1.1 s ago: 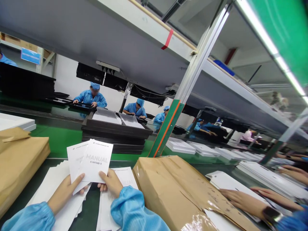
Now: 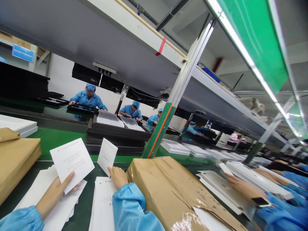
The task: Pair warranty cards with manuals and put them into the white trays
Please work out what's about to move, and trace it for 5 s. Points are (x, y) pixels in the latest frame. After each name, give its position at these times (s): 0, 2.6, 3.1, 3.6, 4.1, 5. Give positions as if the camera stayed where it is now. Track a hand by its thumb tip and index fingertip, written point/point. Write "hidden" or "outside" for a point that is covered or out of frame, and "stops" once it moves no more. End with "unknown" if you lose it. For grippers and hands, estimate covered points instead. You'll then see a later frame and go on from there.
white warranty card: (72, 164) (60, 159) (64, 159) (51, 159) (38, 157) (38, 157)
white manual booklet: (107, 157) hidden hidden (96, 159) (91, 162) (96, 162)
left hand: (76, 172)/(78, 183) (71, 165)/(69, 165) (72, 166)/(74, 168) (62, 164)/(67, 163) (54, 162)/(61, 161) (55, 161)/(62, 161)

